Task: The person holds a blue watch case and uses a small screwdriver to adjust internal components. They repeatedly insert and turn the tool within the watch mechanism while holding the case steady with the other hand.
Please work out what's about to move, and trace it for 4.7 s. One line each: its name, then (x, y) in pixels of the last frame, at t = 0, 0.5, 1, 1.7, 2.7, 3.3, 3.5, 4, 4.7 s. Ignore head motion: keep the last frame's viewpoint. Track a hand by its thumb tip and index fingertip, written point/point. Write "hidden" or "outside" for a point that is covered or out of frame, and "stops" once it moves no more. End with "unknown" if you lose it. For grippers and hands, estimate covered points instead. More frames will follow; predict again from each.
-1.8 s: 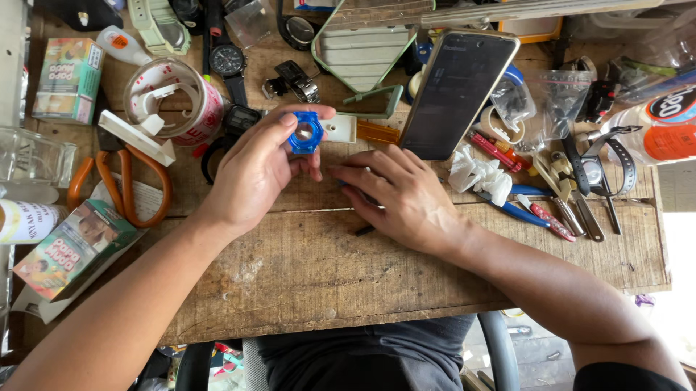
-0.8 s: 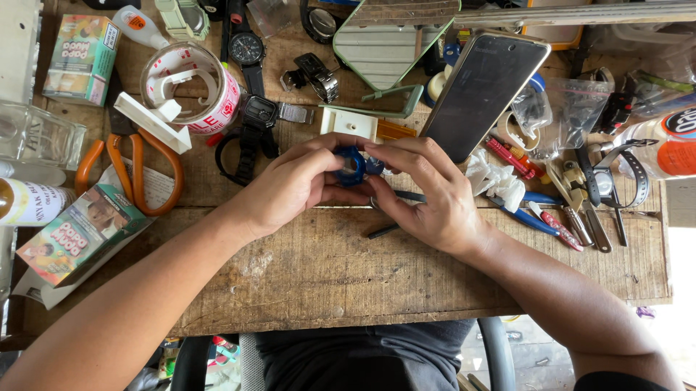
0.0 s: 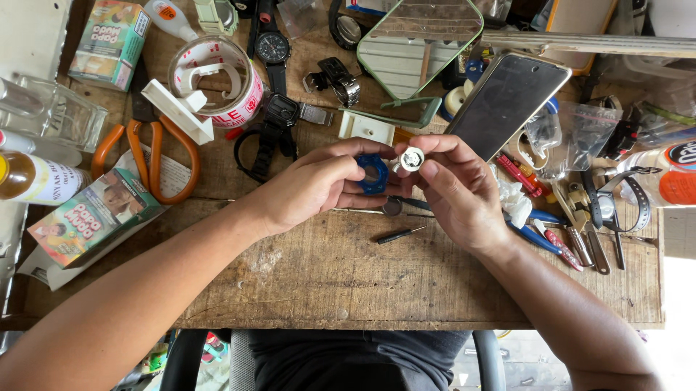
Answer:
blue watch case: (371, 174) (374, 177) (368, 189) (368, 192) (359, 168) (343, 148) (326, 129) (328, 135) (349, 160)
round watch movement with dial: (411, 159) (389, 169) (422, 173) (408, 173) (411, 165) (417, 165) (414, 167) (402, 172) (397, 180)
left hand: (365, 169)/(405, 154) (359, 175)/(402, 151) (352, 176)/(408, 174) (356, 180)/(402, 182) (394, 183)/(401, 180) (372, 153)/(383, 155) (350, 129)/(359, 132) (362, 141)/(364, 139) (381, 175)/(393, 171)
right hand: (430, 167)/(417, 145) (388, 186)/(397, 160) (426, 185)/(435, 163) (414, 184)/(418, 160) (416, 176)/(420, 156) (430, 175)/(430, 153) (428, 178)/(427, 155) (419, 180)/(418, 155) (415, 185)/(414, 156)

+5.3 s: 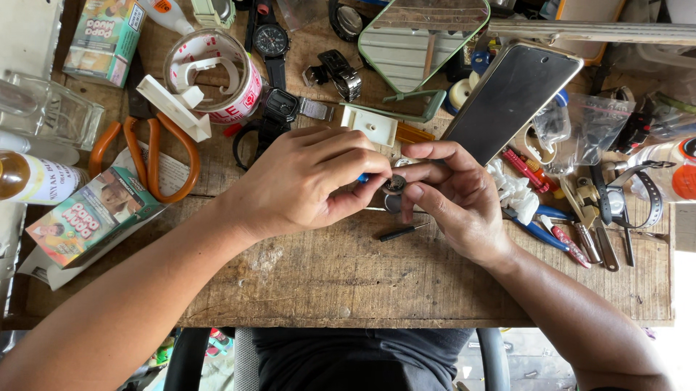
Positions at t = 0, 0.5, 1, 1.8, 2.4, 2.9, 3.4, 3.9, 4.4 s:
blue watch case: (364, 177) (356, 164) (282, 73) (383, 176) (392, 158) (388, 166) (383, 155) (381, 149) (394, 180)
round watch movement with dial: (395, 184) (399, 176) (412, 164) (393, 176) (403, 160) (394, 157) (384, 153) (381, 148) (397, 181)
left hand: (386, 175)/(383, 173) (377, 168)/(376, 163) (292, 85)/(297, 30) (364, 163)/(405, 141) (393, 182)/(410, 141) (391, 188)/(403, 144) (385, 176)/(394, 129) (381, 170)/(391, 126) (393, 208)/(417, 147)
right hand: (414, 189)/(412, 155) (416, 183)/(417, 151) (421, 180)/(434, 156) (401, 194)/(409, 170) (416, 173)/(422, 159) (407, 180)/(398, 165) (464, 138)/(477, 140) (498, 130)/(503, 151) (401, 202)/(412, 178)

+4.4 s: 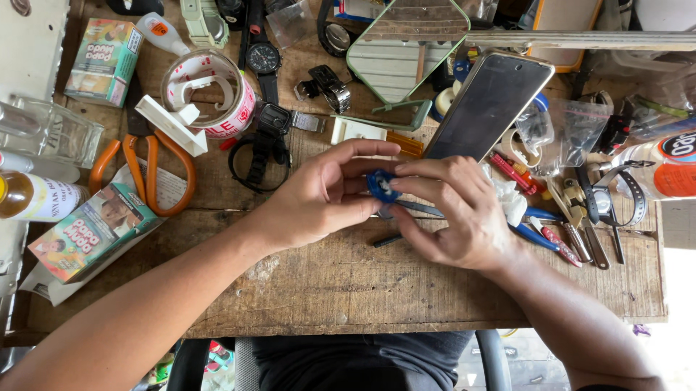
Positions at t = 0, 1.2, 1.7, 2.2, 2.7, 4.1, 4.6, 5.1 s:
blue watch case: (383, 186) (341, 142) (356, 158) (356, 161) (353, 163) (362, 179) (364, 183) (365, 184)
round watch movement with dial: (385, 187) (342, 143) (356, 158) (357, 160) (355, 162) (364, 179) (366, 183) (367, 184)
left hand: (382, 212)/(403, 153) (344, 154)/(363, 111) (345, 159)/(382, 136) (361, 167)/(382, 141) (356, 163)/(376, 130) (363, 177)/(389, 142) (369, 180)/(395, 144) (370, 181)/(397, 147)
right hand: (390, 206)/(399, 183) (415, 172)/(411, 162) (396, 185)/(398, 167) (410, 179)/(408, 170) (374, 194)/(371, 183) (397, 181)/(390, 172) (400, 182)/(396, 173) (404, 177)/(396, 170)

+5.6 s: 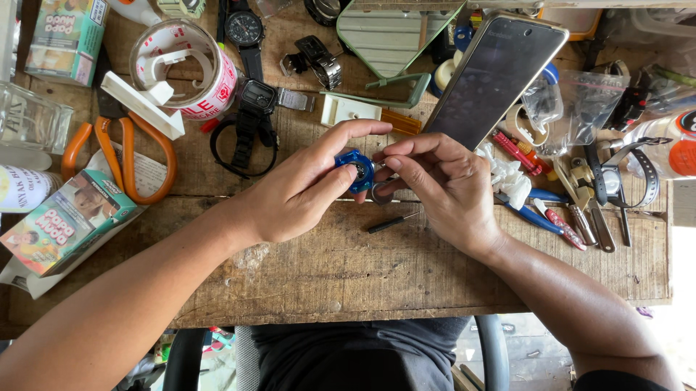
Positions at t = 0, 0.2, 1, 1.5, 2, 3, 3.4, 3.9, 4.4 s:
blue watch case: (355, 171) (356, 173) (357, 175) (357, 177) (358, 175) (359, 169) (339, 141) (345, 141) (355, 146)
round watch movement with dial: (358, 171) (360, 173) (361, 175) (360, 177) (360, 175) (361, 170) (343, 140) (346, 141) (354, 147)
left hand: (360, 168)/(390, 126) (360, 169)/(390, 127) (361, 170)/(392, 130) (362, 172)/(394, 132) (362, 172)/(394, 132) (363, 171)/(392, 127) (340, 138)/(369, 115) (332, 141)/(364, 100) (342, 148)/(370, 104)
right hand: (395, 161)/(389, 153) (396, 162)/(391, 153) (386, 172)/(386, 163) (386, 173)/(378, 162) (384, 172)/(382, 164) (385, 172)/(380, 161) (398, 155)/(391, 140) (388, 168)/(387, 150) (393, 160)/(403, 141)

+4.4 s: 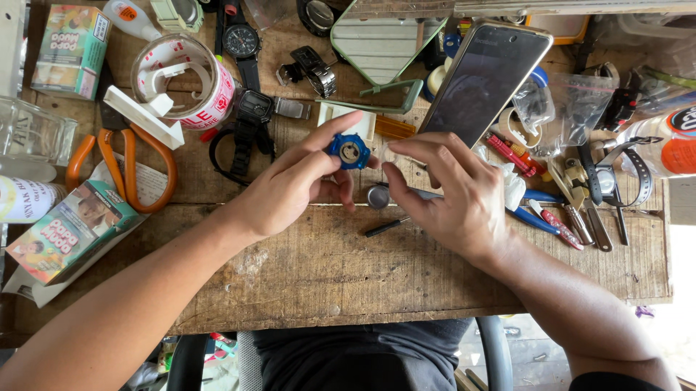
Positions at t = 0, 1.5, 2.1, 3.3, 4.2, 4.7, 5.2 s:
blue watch case: (349, 151) (364, 165) (364, 163) (361, 162) (365, 170) (369, 166) (373, 166)
round watch movement with dial: (349, 152) (368, 166) (367, 165) hidden hidden hidden hidden
white plastic spacer ring: (386, 154) (370, 168) (368, 166) (368, 167) (370, 176) stops
left hand: (337, 153)/(364, 110) (359, 171)/(382, 128) (363, 179)/(384, 125) (365, 174)/(389, 140) (372, 183)/(393, 138) (368, 179)/(373, 156) (369, 182)/(378, 154)
right hand: (386, 163)/(395, 145) (369, 184)/(376, 155) (371, 176)/(376, 159) (373, 178)/(379, 165) (379, 182)/(387, 159) (381, 183)/(393, 158) (385, 179)/(391, 160)

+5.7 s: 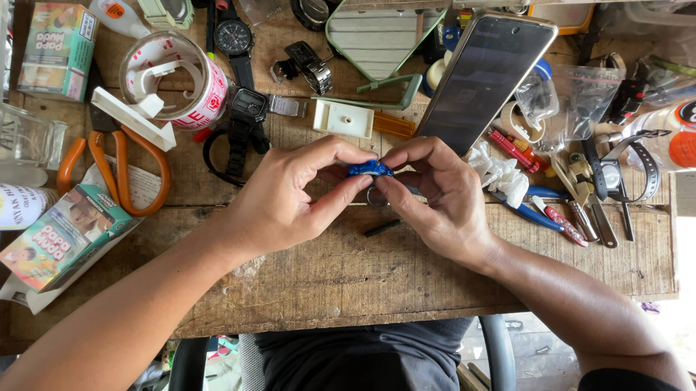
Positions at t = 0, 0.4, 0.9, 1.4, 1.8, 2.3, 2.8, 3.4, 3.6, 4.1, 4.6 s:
blue watch case: (370, 169) (370, 172) (370, 170) (351, 155) (360, 175) (351, 179) (360, 177) (361, 171) (362, 170) (342, 144) (341, 145)
round watch movement with dial: hidden hidden (371, 170) (352, 156) (362, 176) (353, 180) (363, 177) (362, 171) (362, 170) (343, 144) (341, 145)
white plastic spacer ring: (371, 174) (373, 174) (372, 170) (352, 156) (362, 176) (353, 180) (363, 177) (362, 171) (362, 170) (343, 144) (341, 145)
left hand: (369, 183)/(379, 166) (368, 179)/(375, 164) (368, 183)/(378, 162) (352, 165)/(354, 149) (362, 177)/(374, 162) (351, 179)/(375, 162) (355, 177)/(372, 155) (374, 206)/(383, 146) (372, 206)/(383, 145) (358, 168)/(356, 118) (354, 169)/(356, 124)
right hand: (385, 183)/(390, 166) (383, 187)/(390, 167) (383, 183)/(387, 165) (439, 146)/(431, 198) (398, 176)/(390, 149) (419, 167)/(415, 206) (389, 181)/(388, 169) (390, 178)/(392, 170) (388, 177)/(392, 168) (387, 180)/(384, 169) (389, 183)/(392, 171)

